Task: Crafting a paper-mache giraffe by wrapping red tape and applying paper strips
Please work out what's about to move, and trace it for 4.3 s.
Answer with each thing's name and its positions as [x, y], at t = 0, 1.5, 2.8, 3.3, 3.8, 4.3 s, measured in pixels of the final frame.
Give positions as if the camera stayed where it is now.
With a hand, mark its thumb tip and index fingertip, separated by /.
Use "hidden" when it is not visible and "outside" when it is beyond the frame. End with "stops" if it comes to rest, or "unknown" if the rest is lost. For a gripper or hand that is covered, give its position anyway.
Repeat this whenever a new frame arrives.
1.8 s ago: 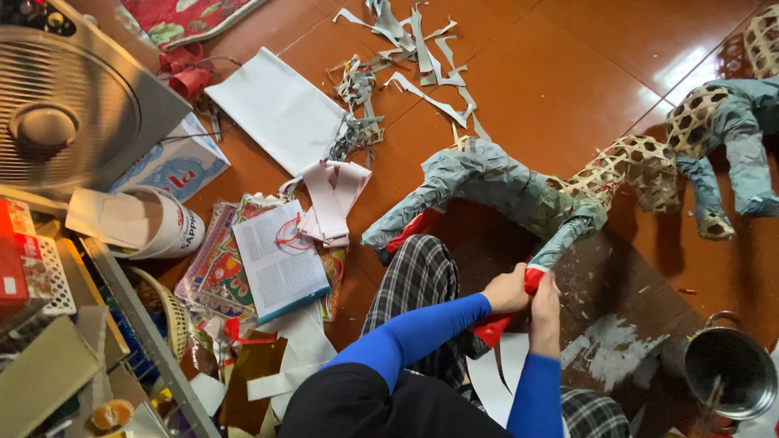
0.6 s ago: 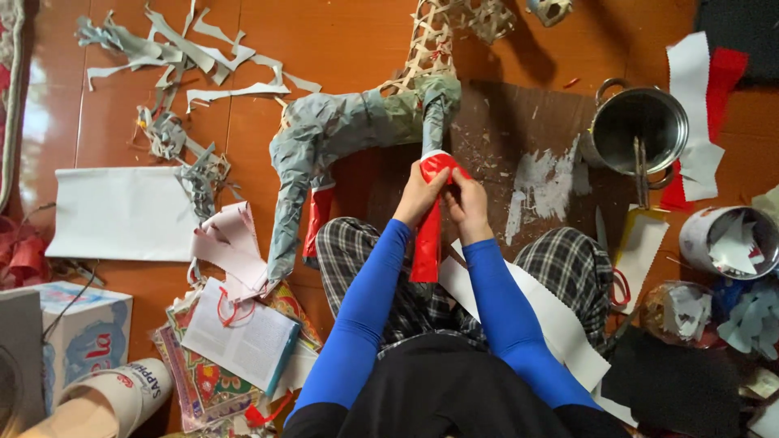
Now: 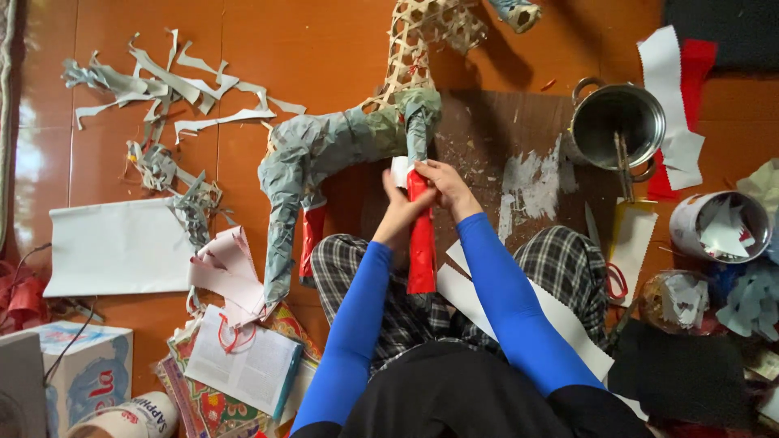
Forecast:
paper-mache giraffe with red legs: [353, 136] [333, 164] [335, 163] [323, 158] [325, 154] [331, 140]
red paper strip with white back: [420, 207] [406, 232] [419, 229] [411, 217] [411, 219] [416, 231]
glue brush: [622, 161] [605, 171] [430, 209] [579, 139] [603, 170] [603, 170]
left hand: [427, 193]/[394, 179] [390, 174]/[387, 165] [369, 177]/[389, 167] [366, 170]/[397, 161] [364, 166]/[392, 158] [422, 155]/[425, 151]
right hand: [412, 167]/[413, 168] [623, 186]/[620, 177] [445, 233]/[432, 219] [585, 179]/[584, 175] [393, 179]/[408, 179] [410, 170]/[407, 170]

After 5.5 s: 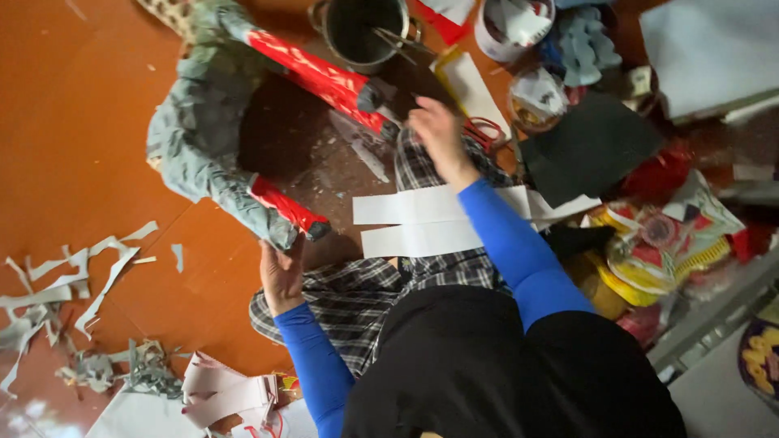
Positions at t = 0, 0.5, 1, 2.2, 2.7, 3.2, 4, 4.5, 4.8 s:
paper-mache giraffe with red legs: [207, 103] [217, 172] [217, 172] [192, 177] [192, 181] [198, 178] stops
red paper strip with white back: [304, 67] [319, 78] stops
black paper sheet: [589, 146] [590, 150] [592, 148] [368, 218] [349, 220] [342, 236] [338, 190] [355, 242] [345, 232]
left hand: [260, 244]/[267, 231] [279, 263]/[277, 252] [286, 265]/[286, 253] [271, 228]/[285, 204] [282, 235]/[296, 217] [326, 244]/[331, 240] [341, 240]/[328, 231] [317, 253]/[337, 238] [323, 251]/[336, 242]
right hand: [416, 112]/[424, 100] [629, 154]/[660, 168] [637, 149]/[654, 147] [352, 259]/[344, 252] [342, 249]/[331, 245] [348, 281]/[338, 271] [366, 213]/[356, 208] [344, 224]/[346, 208] [348, 222]/[340, 209]

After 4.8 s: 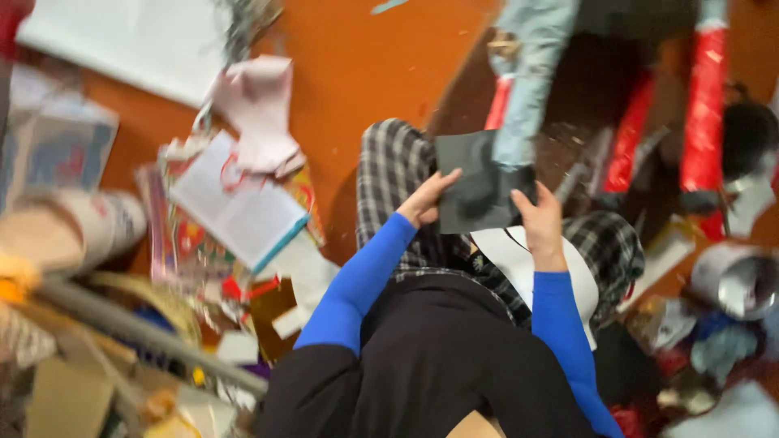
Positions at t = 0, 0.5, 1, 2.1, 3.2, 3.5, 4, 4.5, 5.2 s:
paper-mache giraffe with red legs: [560, 15] [560, 15] [560, 15] [592, 35] [601, 39] [604, 33] [598, 37] [592, 40] [618, 35]
black paper sheet: [481, 183] [501, 161] [486, 141] [514, 161] [534, 186] [532, 176] [512, 180] [512, 176] [509, 174]
long red paper strip with white back: [572, 268] [572, 268] [572, 268] [572, 268] [572, 268] [572, 268] [572, 268] [572, 268] [579, 286]
left hand: [453, 164]/[456, 169] [476, 143]/[485, 150] [481, 120]/[480, 132] [524, 145]/[513, 123] [532, 157]/[524, 132] [531, 154]/[524, 132] [526, 152]/[524, 134] [529, 152]/[526, 138] [535, 156]/[527, 142]
right hand: [510, 192]/[520, 178] [532, 175]/[544, 165] [495, 197]/[499, 163] [527, 154]/[545, 144] [499, 213]/[509, 192] [542, 165]/[569, 162] [527, 122]/[571, 102] [517, 102]/[556, 67] [534, 216]/[536, 216]

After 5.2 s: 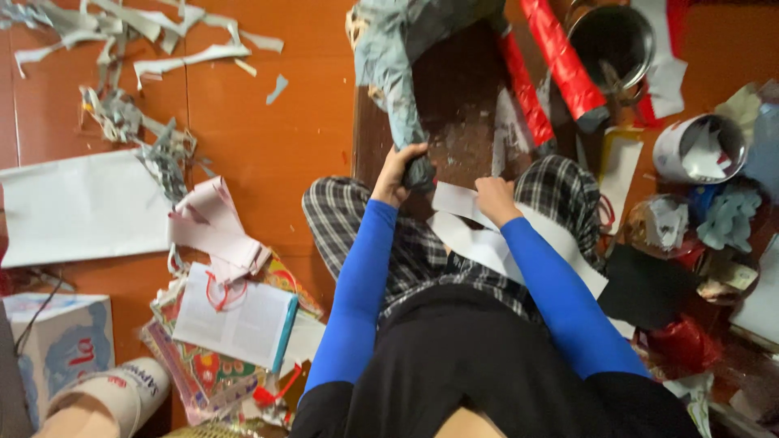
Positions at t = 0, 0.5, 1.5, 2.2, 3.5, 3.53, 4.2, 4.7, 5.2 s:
paper-mache giraffe with red legs: [420, 24] [422, 26] outside [399, 12] [396, 25] [397, 25] [401, 38] [407, 35] [403, 20]
red paper strip with white back: [560, 55] [546, 90] [544, 39] [531, 45] stops
black paper sheet: [419, 173] [394, 196] [400, 170] [405, 177] [416, 179] [416, 179] [419, 174] [416, 179] [412, 183]
long red paper strip with white back: [536, 229] [647, 128] [651, 124] [484, 207] [467, 129] [467, 129] [494, 130] [494, 154] [474, 150]
left hand: [427, 147]/[416, 140] [396, 175]/[390, 172] [401, 145]/[399, 141] [389, 135]/[392, 135] [390, 160]/[389, 159] [390, 160]/[387, 158] [413, 148]/[410, 146] [397, 158]/[415, 161] [374, 169]/[341, 161]
right hand: [476, 190]/[479, 189] [639, 74]/[646, 70] [691, 75]/[693, 60] [401, 159]/[382, 140] [436, 141]/[449, 138] [436, 142]/[447, 139] [457, 144]/[456, 160] [396, 153]/[425, 127] [394, 148]/[398, 143]

